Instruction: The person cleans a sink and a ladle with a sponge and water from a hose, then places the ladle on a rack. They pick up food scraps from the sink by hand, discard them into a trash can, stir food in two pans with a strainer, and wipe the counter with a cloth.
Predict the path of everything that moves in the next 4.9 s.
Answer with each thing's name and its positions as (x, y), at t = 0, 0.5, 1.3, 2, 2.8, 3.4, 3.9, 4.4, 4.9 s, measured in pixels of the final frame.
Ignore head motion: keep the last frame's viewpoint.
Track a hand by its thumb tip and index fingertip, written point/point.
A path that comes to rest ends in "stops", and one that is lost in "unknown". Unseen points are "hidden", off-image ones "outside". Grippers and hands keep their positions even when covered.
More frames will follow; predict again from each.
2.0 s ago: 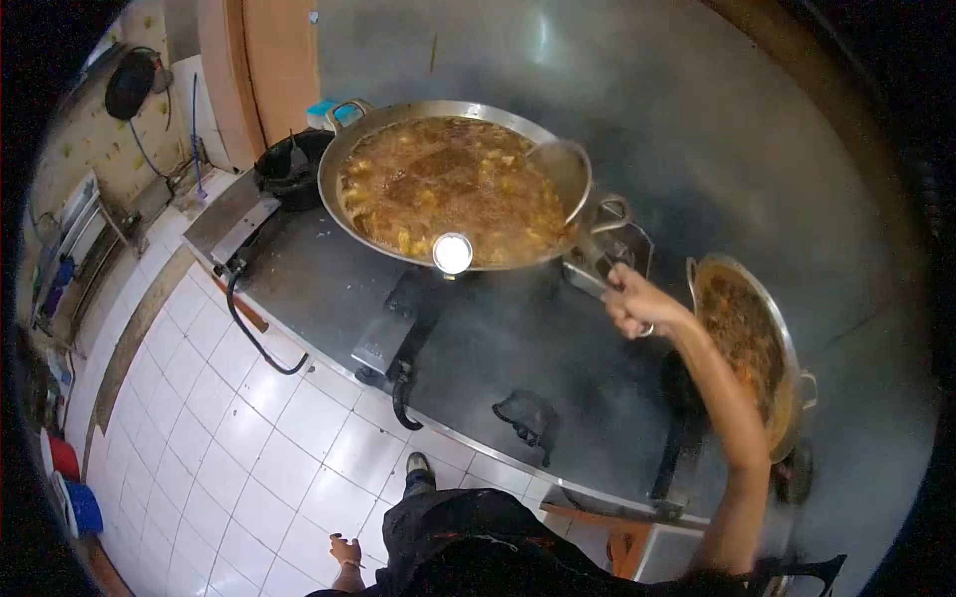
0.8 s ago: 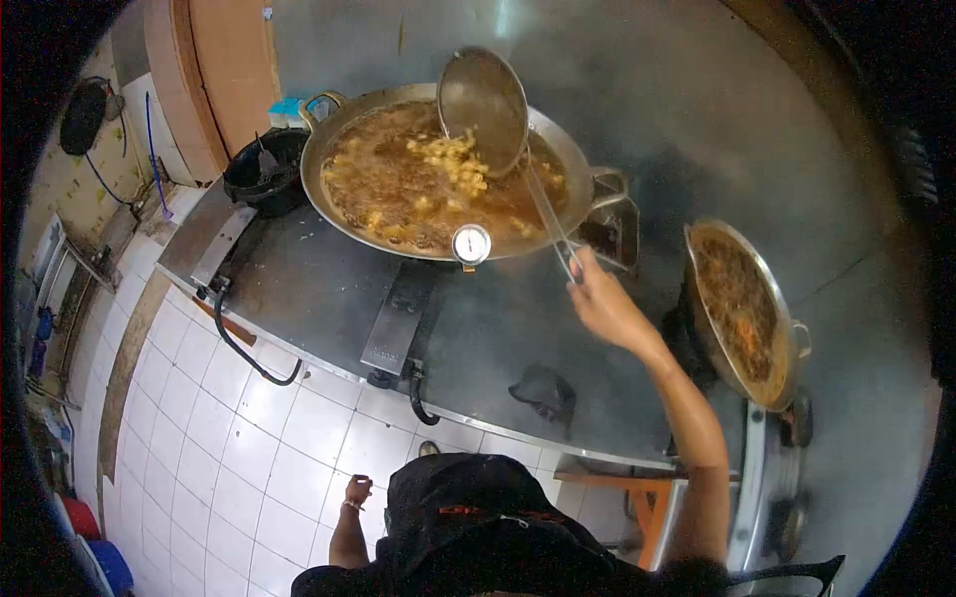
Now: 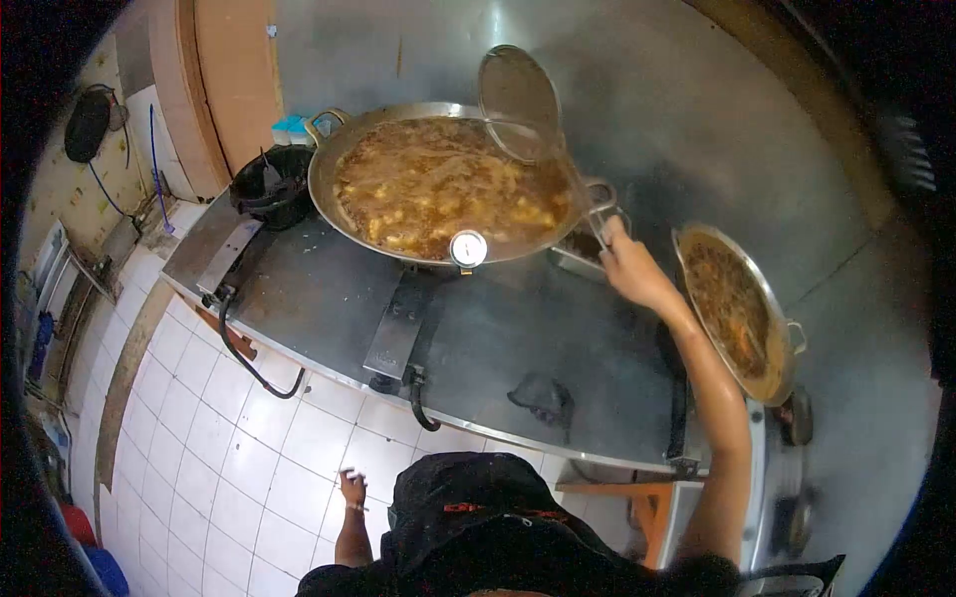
long-handled metal mesh strainer: (520, 104) (508, 162) (446, 169) (438, 110) (720, 163) (787, 306) (793, 315) (800, 323) (788, 218)
left hand: (358, 477)/(351, 470) (371, 501)/(367, 499) (372, 490)/(370, 488) (376, 493)/(372, 491) (542, 465)/(536, 462) (689, 467)/(697, 464) (685, 469)/(692, 467) (683, 474)/(684, 474) (613, 431)/(624, 413)
right hand: (604, 251)/(609, 236) (567, 263)/(569, 249) (540, 287)/(546, 272) (571, 279)/(570, 265) (797, 354)/(802, 350) (798, 428)/(803, 421) (799, 425)/(804, 418) (801, 437)/(807, 423) (774, 367)/(778, 361)

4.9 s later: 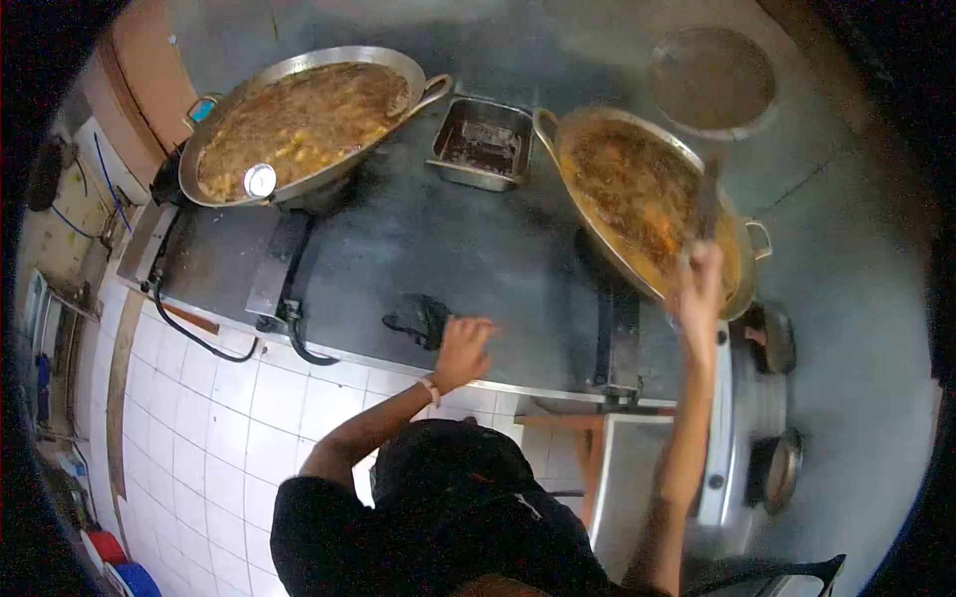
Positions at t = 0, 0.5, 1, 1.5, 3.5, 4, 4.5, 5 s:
long-handled metal mesh strainer: (713, 84) (486, 132) (482, 142) stops
dark purple cloth: (418, 319) (418, 319) (417, 315) (268, 293) (577, 353) (564, 381) (597, 396) (375, 354)
left hand: (486, 353)/(494, 330) (324, 372)/(306, 348) (290, 406)/(274, 387) (277, 381)/(259, 366) unknown
right hand: (680, 257)/(689, 249) (466, 177)/(466, 180) (412, 323)/(424, 299) (266, 301)/(259, 279) (568, 347)/(592, 336) (575, 378)/(585, 377) (582, 403)/(595, 390) (378, 361)/(383, 354)

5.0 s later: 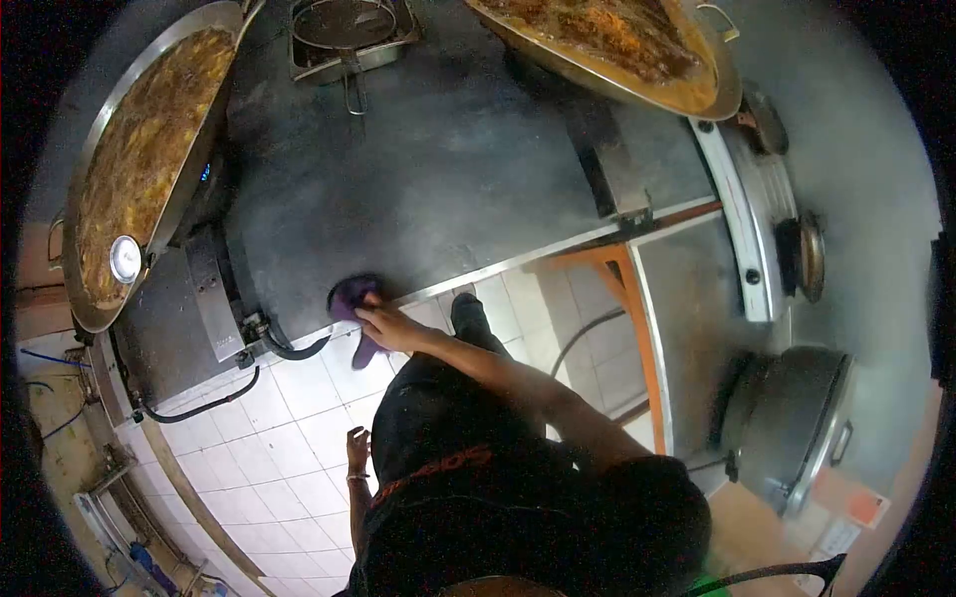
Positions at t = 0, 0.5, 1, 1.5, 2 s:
dark purple cloth: (357, 306) (561, 197) (380, 253) (516, 236) (493, 157)
left hand: (366, 432)/(362, 427) (383, 436)/(377, 432) (388, 436)/(382, 432) (412, 453)/(406, 449) (421, 480)/(417, 478)
right hand: (364, 318)/(364, 307) (550, 208)/(563, 186) (401, 271)/(385, 267) (541, 234)/(526, 213) (491, 167)/(498, 147)

